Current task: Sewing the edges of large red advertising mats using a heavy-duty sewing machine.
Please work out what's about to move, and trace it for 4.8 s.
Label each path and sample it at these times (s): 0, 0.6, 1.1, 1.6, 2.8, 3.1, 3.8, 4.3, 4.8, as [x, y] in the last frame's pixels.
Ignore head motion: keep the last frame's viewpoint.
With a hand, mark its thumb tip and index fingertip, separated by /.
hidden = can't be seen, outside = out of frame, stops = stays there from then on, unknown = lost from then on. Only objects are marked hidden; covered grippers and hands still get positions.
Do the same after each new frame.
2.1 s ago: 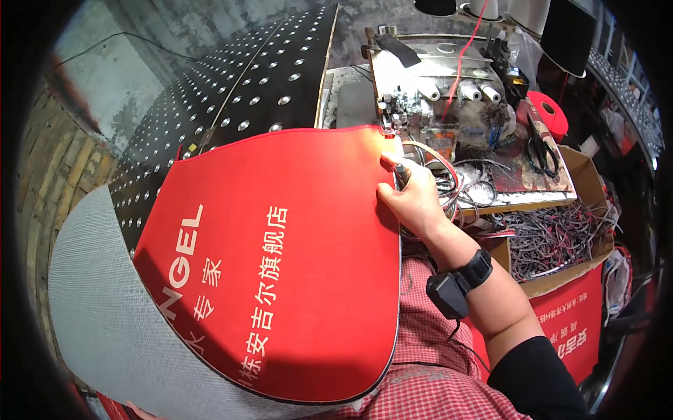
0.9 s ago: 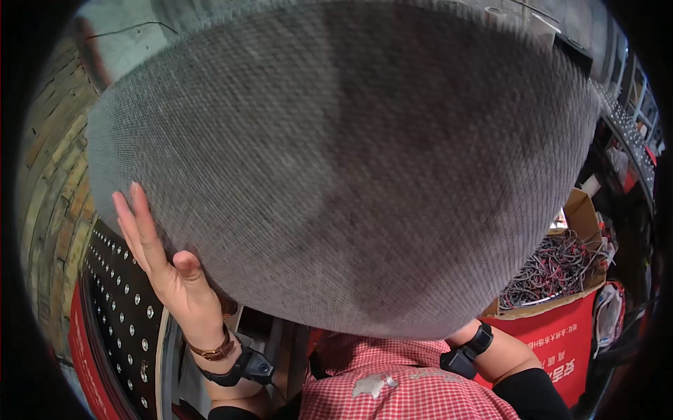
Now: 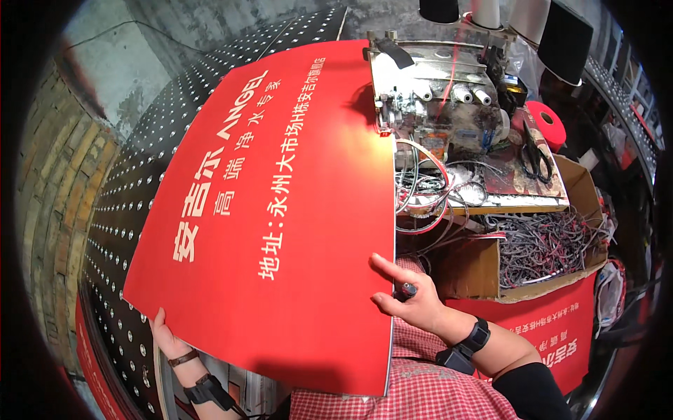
red printed mat with grey backing: [273, 189] [284, 146] [289, 109] [290, 83] [237, 247] [241, 268] [251, 205] [266, 158] [275, 114]
small dark lighter: [406, 290] [424, 288] [427, 213] [400, 162] [394, 159] [403, 174] [416, 238] [440, 265] [434, 208]
left hand: [161, 306]/[156, 294] [157, 238]/[149, 229] [168, 178]/[162, 169] [185, 143]/[180, 138] [117, 311]/[133, 292] [127, 335]/[143, 315] [98, 290]/[115, 273] [145, 243]/[151, 237] [167, 183]/[164, 177]
right hand: [377, 298]/[376, 254] [387, 296]/[383, 279] [399, 207]/[399, 198] [391, 154]/[393, 138] [366, 165]/[374, 138] [384, 177]/[387, 148] [389, 230]/[397, 197] [404, 258]/[405, 234] [407, 199]/[407, 191]

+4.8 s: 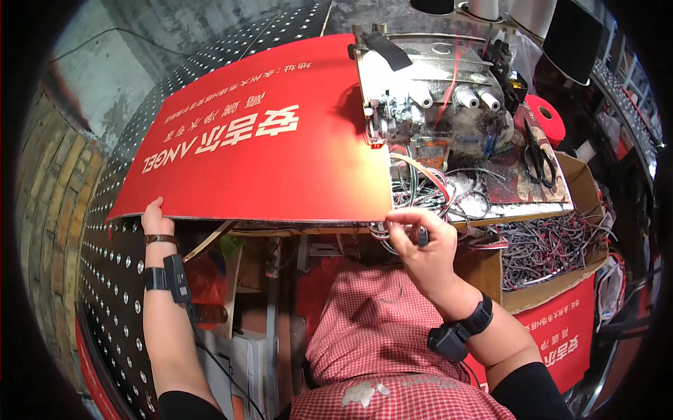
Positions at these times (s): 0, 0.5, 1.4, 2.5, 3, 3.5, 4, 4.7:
red printed mat with grey backing: [258, 126] [261, 94] [211, 243] [228, 248] [216, 208] [212, 294] [239, 235] [250, 176]
small dark lighter: [421, 235] [390, 180] [332, 329] [395, 259] [400, 266] [392, 303] [394, 311] [411, 310]
left hand: [159, 196]/[155, 189] [168, 153]/[163, 149] [120, 344]/[116, 330] [141, 370]/[139, 351] [135, 316]/[137, 294] [126, 395]/[77, 331] [159, 367]/[160, 347] [162, 285]/[160, 274]
right hand: [393, 226]/[393, 217] [387, 172]/[386, 156] [289, 344]/[313, 348] [368, 251]/[378, 209] [364, 277]/[378, 223] [369, 307]/[370, 265] [363, 315]/[370, 268] [375, 309]/[380, 269]

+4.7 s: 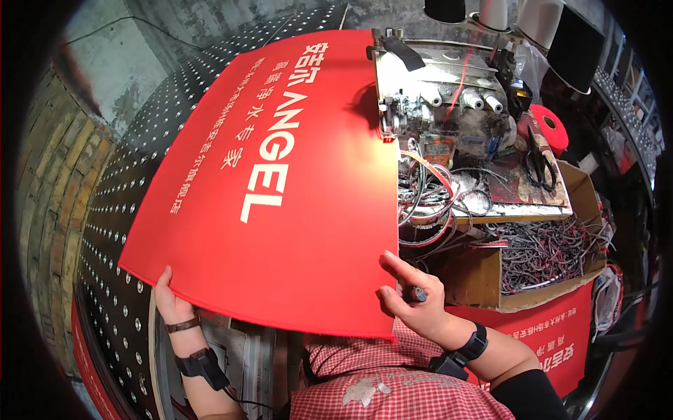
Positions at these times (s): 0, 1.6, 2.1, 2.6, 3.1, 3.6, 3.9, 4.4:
red printed mat with grey backing: [268, 163] [258, 90] [276, 69] [291, 70] [292, 70] [291, 70] [283, 68] [217, 132]
small dark lighter: [415, 295] [423, 255] [375, 173] [359, 152] [357, 152] [354, 146] [353, 114] [322, 75]
left hand: [167, 265]/[166, 255] [178, 147]/[175, 144] [328, 121]/[341, 118] [337, 126]/[336, 120] [334, 127]/[334, 120] [333, 126]/[333, 116] [327, 118]/[324, 109] [227, 308]/[222, 277]
right hand: [381, 294]/[387, 254] [402, 247]/[393, 237] [367, 176]/[352, 174] [363, 136]/[351, 158] [362, 132]/[349, 160] [358, 127]/[345, 157] [350, 120]/[347, 123] [296, 93]/[298, 99]

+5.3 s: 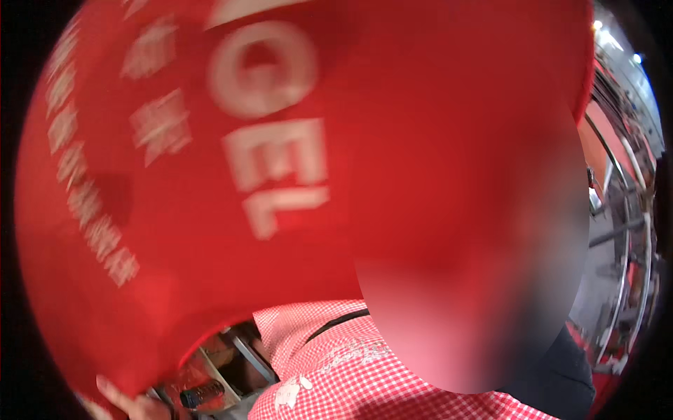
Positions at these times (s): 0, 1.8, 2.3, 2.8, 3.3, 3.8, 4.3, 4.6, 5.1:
red printed mat with grey backing: hidden hidden hidden hidden hidden [130, 373] [117, 302] [108, 271] [99, 233]
small dark lighter: hidden hidden hidden hidden [148, 332] [198, 184] [204, 151] [223, 175] [252, 189]
left hand: [102, 377]/[101, 392] [293, 210]/[286, 193] unknown
right hand: [523, 186]/[538, 135] [266, 165]/[263, 149] unknown

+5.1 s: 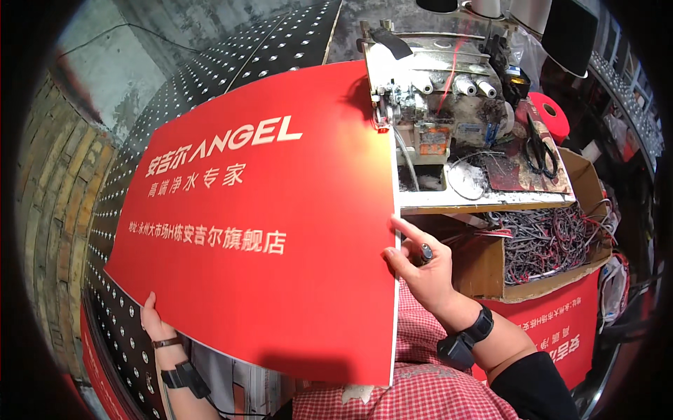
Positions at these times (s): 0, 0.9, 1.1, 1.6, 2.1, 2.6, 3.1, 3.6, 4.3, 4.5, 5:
red printed mat with grey backing: [258, 184] [277, 99] [278, 84] [272, 61] [235, 207] [215, 235] [255, 269] [286, 222] [265, 211] [261, 202] [263, 172]
small dark lighter: [425, 252] [438, 217] [427, 185] [401, 165] [300, 297] [394, 135] [403, 155] [411, 240] [426, 264] [431, 268] [438, 269]
left hand: [153, 292]/[154, 282] [165, 193]/[163, 189] [167, 177]/[165, 175] [169, 147]/[159, 147] [79, 335]/[62, 316] [116, 381]/[125, 368] [128, 410]/[127, 387] [155, 382]/[159, 360] [140, 375]/[147, 355] [141, 362]/[150, 343] [144, 324]/[152, 307]
right hand: [388, 252]/[395, 215] [404, 213]/[403, 206] [400, 180]/[401, 172] [394, 159]/[392, 140] [261, 324]/[298, 325] [366, 140]/[378, 120] [384, 162]/[387, 139] [378, 250]/[390, 196] [389, 267]/[392, 227] [394, 274]/[392, 238] [401, 267]/[399, 244]

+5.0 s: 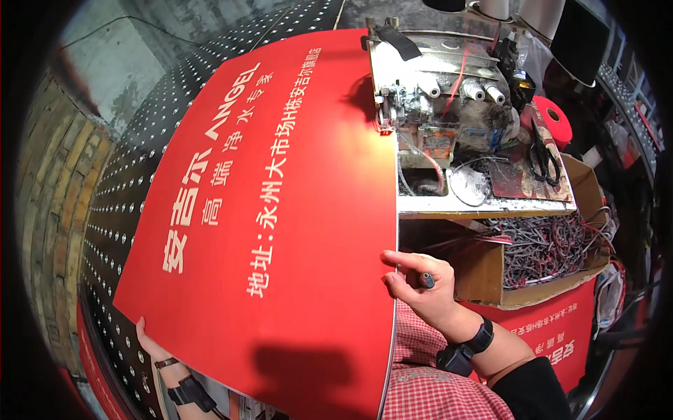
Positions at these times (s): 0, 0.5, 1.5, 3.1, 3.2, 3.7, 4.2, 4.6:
red printed mat with grey backing: [258, 189] [268, 155] [284, 84] [236, 261] [242, 256] [250, 227] [258, 180] [266, 144]
small dark lighter: [425, 280] [429, 285] [408, 166] [395, 166] [401, 159] [408, 209] [418, 272] [431, 276]
left hand: [142, 316]/[150, 300] [143, 259]/[146, 249] [174, 146]/[173, 141] [136, 357]/[138, 334] [139, 352]/[144, 329] [130, 322]/[129, 293] [146, 261]/[152, 252] [150, 214]/[155, 209]
right hand: [388, 277]/[388, 254] [392, 281]/[389, 264] [395, 160]/[396, 151] [375, 173]/[381, 145] [379, 167]/[384, 142] [381, 209]/[393, 180] [384, 264]/[388, 229] [390, 263]/[392, 249]

